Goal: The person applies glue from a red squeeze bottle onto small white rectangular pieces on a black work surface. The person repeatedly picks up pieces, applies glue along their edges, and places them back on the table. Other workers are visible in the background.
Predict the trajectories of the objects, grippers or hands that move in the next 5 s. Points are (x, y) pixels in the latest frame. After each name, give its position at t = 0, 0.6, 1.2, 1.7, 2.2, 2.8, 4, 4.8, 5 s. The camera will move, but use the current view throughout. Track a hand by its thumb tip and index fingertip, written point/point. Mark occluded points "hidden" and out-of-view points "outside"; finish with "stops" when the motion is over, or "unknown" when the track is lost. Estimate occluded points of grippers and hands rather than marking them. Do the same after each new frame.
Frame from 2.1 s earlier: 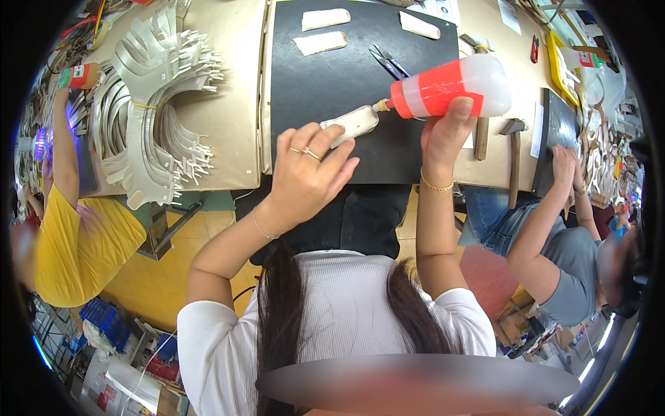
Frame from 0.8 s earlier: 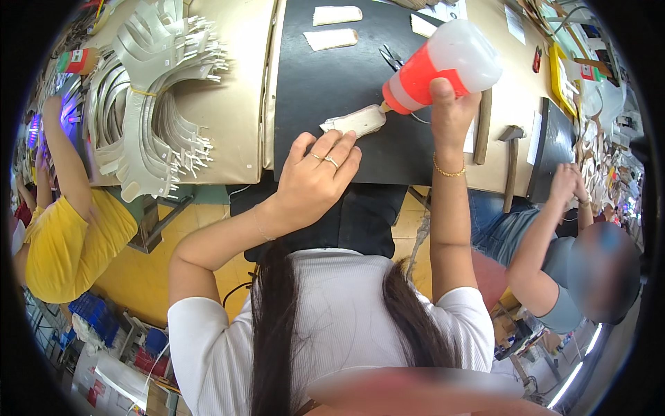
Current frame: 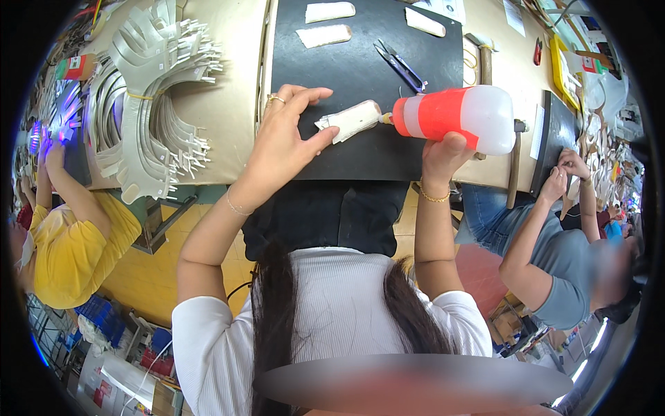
red glue squeeze bottle: (453, 118) (416, 140) (480, 141) (477, 121) (437, 74) (388, 60) (451, 124) (469, 129) (487, 134)
small white rounded piece: (350, 119) (350, 119) (351, 114) (317, 55) stops
small white rounded piece: hidden hidden (349, 118) (349, 118) (349, 118) (349, 118) (349, 118) (358, 126) (370, 164)
left hand: (332, 130)/(328, 94) (330, 132)/(332, 108) (334, 126)/(334, 110) (308, 77)/(297, 50) (338, 159)/(351, 140) (339, 163)/(351, 145) (333, 132)/(334, 113) (331, 136)/(335, 123) (332, 167)/(339, 164)
right hand: (453, 140)/(469, 94) (396, 176)/(404, 103) (518, 173)/(486, 115) (503, 144)/(484, 101) (428, 84)/(444, 57) (384, 75)/(391, 45) (446, 143)/(464, 100) (509, 152)/(471, 102) (528, 159)/(493, 110)

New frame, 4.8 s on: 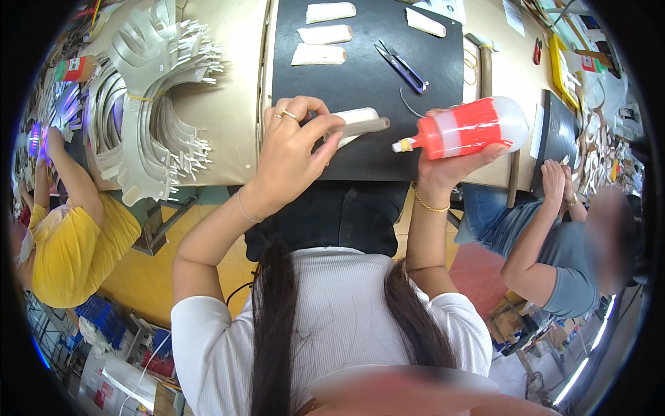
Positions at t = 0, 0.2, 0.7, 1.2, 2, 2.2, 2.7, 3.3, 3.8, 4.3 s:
red glue squeeze bottle: (470, 129) (487, 134) (493, 139) (491, 135) (491, 133) (487, 131) (485, 134) (437, 71) (398, 70) (443, 62)
small white rounded piece: (359, 127) (372, 165) (371, 97) (327, 22) (322, 19) stops
left hand: (332, 136)/(337, 124) (334, 168)/(341, 165) (319, 118)/(319, 92) (311, 21)/outside (319, 56)/(317, 39) (316, 121)/(333, 91) (333, 151)/(329, 113) (348, 175)/(351, 154) stops
right hand: (509, 152)/(472, 102) (528, 159)/(493, 110) (533, 163)/(499, 116) (528, 157)/(500, 116) (529, 155)/(500, 113) (526, 152)/(497, 110) (524, 155)/(493, 112) (426, 83)/(437, 54) (374, 86)/(387, 57) (471, 66)/(440, 42)

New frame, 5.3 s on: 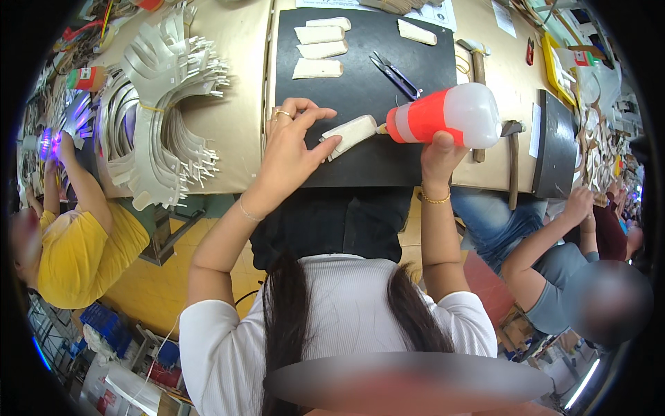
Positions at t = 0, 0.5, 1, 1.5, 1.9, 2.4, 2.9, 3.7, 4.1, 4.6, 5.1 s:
red glue squeeze bottle: (443, 116) (418, 136) (449, 131) (462, 132) (428, 81) (386, 78) (429, 67) (443, 109) (430, 136) (397, 150) (468, 142)
small white rounded piece: (349, 133) (349, 133) (347, 126) (319, 58) stops
left hand: (332, 139)/(330, 116) (335, 141)/(331, 121) (330, 131)/(328, 119) (307, 72)/(298, 43) (339, 172)/(342, 151) (337, 173)/(344, 151) (332, 160)/(331, 138) (334, 141)/(333, 118) (334, 139)/(332, 114) (335, 138)/(332, 119) (332, 137)/(328, 126)
right hand: (437, 136)/(458, 95) (401, 161)/(418, 112) (477, 155)/(444, 109) (490, 151)/(463, 109) (421, 90)/(428, 66) (360, 95)/(372, 65) (433, 69)/(424, 49) (454, 125)/(451, 91) (428, 159)/(437, 111) (394, 177)/(400, 122) (497, 164)/(476, 117)

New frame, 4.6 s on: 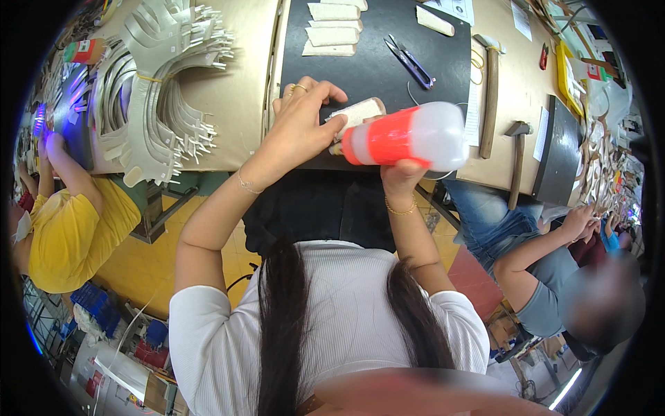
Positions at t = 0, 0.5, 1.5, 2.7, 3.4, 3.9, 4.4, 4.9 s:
red glue squeeze bottle: (405, 137) (479, 137) (478, 132) (427, 53) (428, 49) (430, 70) (451, 102) (416, 122)
small white rounded piece: (354, 112) (357, 113) (405, 20) hidden hidden (427, 36) stops
left hand: (341, 120)/(339, 100) (338, 118)/(335, 106) (394, 14)/(395, 9) (353, 166)/(365, 146) (354, 167)/(360, 149) (354, 165)/(360, 150) (337, 120)/(337, 95) (334, 122)/(338, 101)
right hand: (401, 164)/(410, 109) (507, 163)/(488, 114) (506, 157)/(480, 113) (413, 57)/(422, 37) (430, 49)/(416, 36) (408, 84)/(426, 52) (440, 119)/(463, 82) (396, 147)/(419, 98)

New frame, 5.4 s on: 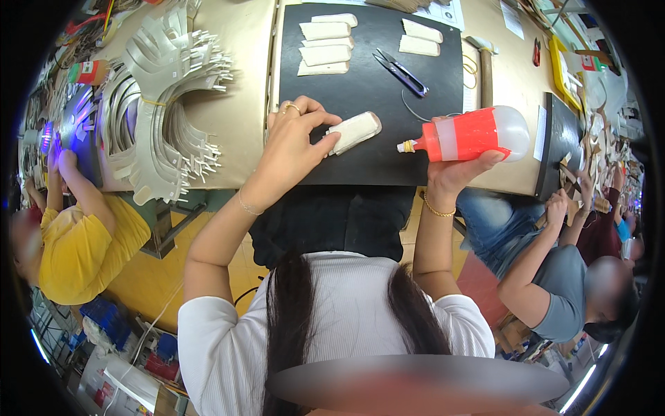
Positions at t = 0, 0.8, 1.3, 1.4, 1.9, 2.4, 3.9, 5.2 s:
red glue squeeze bottle: (473, 135) (460, 123) (488, 150) (490, 152) (489, 143) (449, 100) (426, 78) (421, 88)
small white rounded piece: (353, 130) (348, 128) (401, 73) (407, 76) (418, 63) stops
small white rounded piece: hidden hidden (341, 134) (341, 134) (341, 134) (348, 133) (356, 134) (356, 134)
blue thread snips: (401, 72) (401, 72) (401, 72) (401, 72) (401, 72) (397, 73) (472, 90) (472, 90)
left hand: (333, 138)/(333, 124) (331, 133)/(329, 123) (380, 72)/(385, 61) (388, 72)/(392, 61) (404, 55)/(402, 47) (354, 123)/(351, 94) (356, 183)/(359, 162) (354, 185)/(356, 169)
right hand: (500, 157)/(473, 112) (478, 138)/(464, 108) (509, 168)/(493, 135) (512, 170)/(494, 136) (514, 161)/(493, 129) (475, 92)/(439, 78) (405, 92)/(421, 62) (389, 106)/(413, 70)

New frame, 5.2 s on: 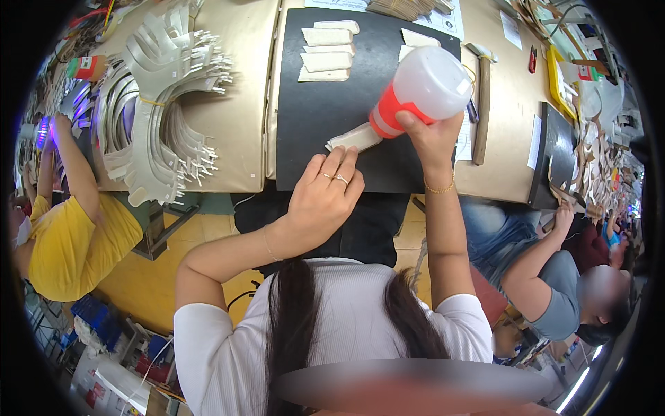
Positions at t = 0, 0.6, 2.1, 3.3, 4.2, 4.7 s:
red glue squeeze bottle: (421, 93) (443, 133) (468, 145) (411, 82) (424, 91) (443, 131)
small white rounded piece: (354, 138) (354, 138) (344, 60) (333, 47) stops
left hand: (351, 187)/(353, 171) (336, 144)/(333, 123) (322, 63)/(317, 41) (350, 184)/(359, 166) (351, 182)/(360, 167) (337, 136)/(338, 117)
right hand: (389, 110)/(413, 75) (442, 156)/(459, 113) (490, 168)/(474, 126) (388, 91)/(402, 69) (396, 107)/(418, 77) (442, 151)/(462, 112)

